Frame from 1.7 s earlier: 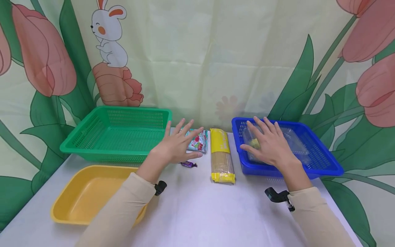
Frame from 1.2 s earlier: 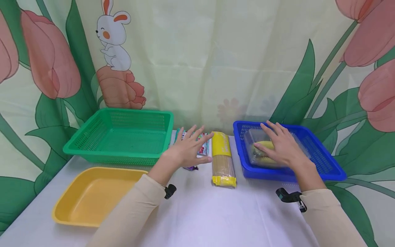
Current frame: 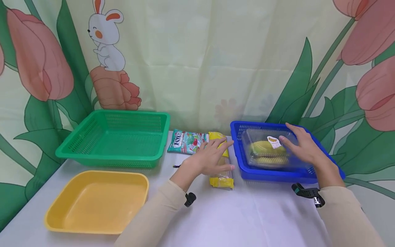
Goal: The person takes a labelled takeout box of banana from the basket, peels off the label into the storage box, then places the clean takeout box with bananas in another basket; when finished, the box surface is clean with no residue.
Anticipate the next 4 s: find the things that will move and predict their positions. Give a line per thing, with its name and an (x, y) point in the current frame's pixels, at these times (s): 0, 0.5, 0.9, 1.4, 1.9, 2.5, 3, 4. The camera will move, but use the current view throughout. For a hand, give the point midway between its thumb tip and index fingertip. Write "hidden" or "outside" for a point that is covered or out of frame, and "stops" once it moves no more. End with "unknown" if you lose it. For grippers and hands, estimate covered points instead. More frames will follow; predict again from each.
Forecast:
clear plastic takeout box of bananas: (271, 148) (271, 148) (271, 148) (275, 147) (273, 147) (276, 148) (280, 145) (283, 136)
white banana label sticker: (274, 142) (274, 142) (274, 142) (274, 141) (272, 141) (270, 141) (273, 140) (278, 130)
left hand: (237, 154) (242, 156) (246, 160) (247, 164) (246, 163) (245, 163) (245, 163) (233, 158)
right hand: (287, 130) (293, 134) (293, 134) (297, 138) (296, 141) (297, 141) (303, 137) (314, 126)

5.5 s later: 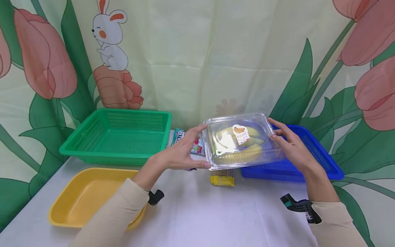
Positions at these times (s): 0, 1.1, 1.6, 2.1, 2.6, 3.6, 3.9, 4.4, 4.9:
clear plastic takeout box of bananas: (239, 141) (215, 148) (210, 153) (204, 162) (198, 173) (197, 192) (196, 193) (194, 198) (194, 199)
white banana label sticker: (241, 134) (216, 140) (212, 145) (206, 154) (201, 164) (198, 183) (197, 184) (195, 189) (195, 191)
left hand: (211, 145) (187, 146) (182, 150) (176, 159) (168, 168) (167, 185) (167, 188) (166, 192) (166, 191)
right hand: (274, 127) (249, 138) (244, 146) (239, 160) (237, 171) (238, 189) (238, 191) (237, 195) (227, 191)

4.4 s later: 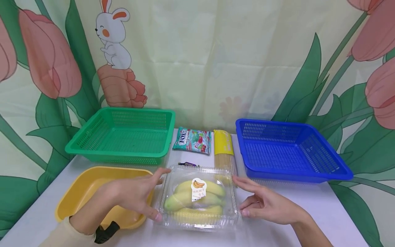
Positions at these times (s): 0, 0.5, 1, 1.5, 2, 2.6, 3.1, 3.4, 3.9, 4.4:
left hand: (169, 192) (169, 191) (170, 192) (180, 191) (194, 194) (202, 199) (202, 201) (201, 202) (202, 201) (200, 196)
right hand: (241, 195) (232, 192) (224, 195) (222, 196) stops

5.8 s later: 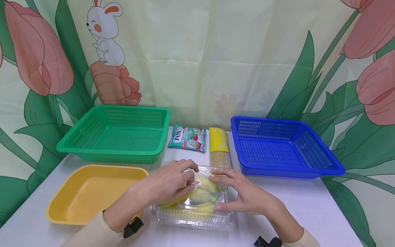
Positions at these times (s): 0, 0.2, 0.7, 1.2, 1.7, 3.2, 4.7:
white banana label sticker: (195, 184) (196, 183) (194, 183) (193, 182) (184, 172) (129, 156) (95, 178)
left hand: (194, 189) (193, 189) (193, 188) (192, 187) (186, 173) (125, 161) (94, 183)

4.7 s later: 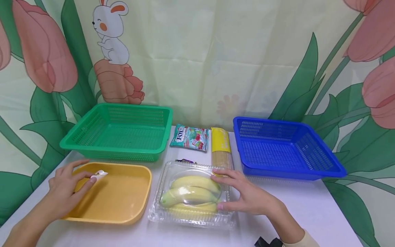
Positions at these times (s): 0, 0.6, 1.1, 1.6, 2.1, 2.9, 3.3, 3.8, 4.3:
white banana label sticker: (99, 176) (100, 181) (100, 184) (99, 188) (101, 188) (99, 191) (99, 192) stops
left hand: (97, 180) (98, 186) (98, 190) (99, 197) (101, 201) (101, 201) (102, 203) (101, 205) (106, 203)

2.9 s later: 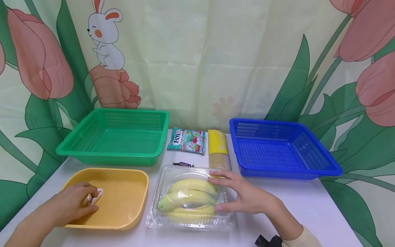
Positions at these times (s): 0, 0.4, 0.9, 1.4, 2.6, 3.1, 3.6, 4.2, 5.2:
left hand: (98, 206) (99, 208) (98, 211) (103, 208) (136, 180) (153, 180) (163, 184) (168, 195) (171, 199)
right hand: (215, 195) (215, 195) (215, 194) (216, 195) (216, 193) (216, 192) (218, 189) (226, 192) (230, 195)

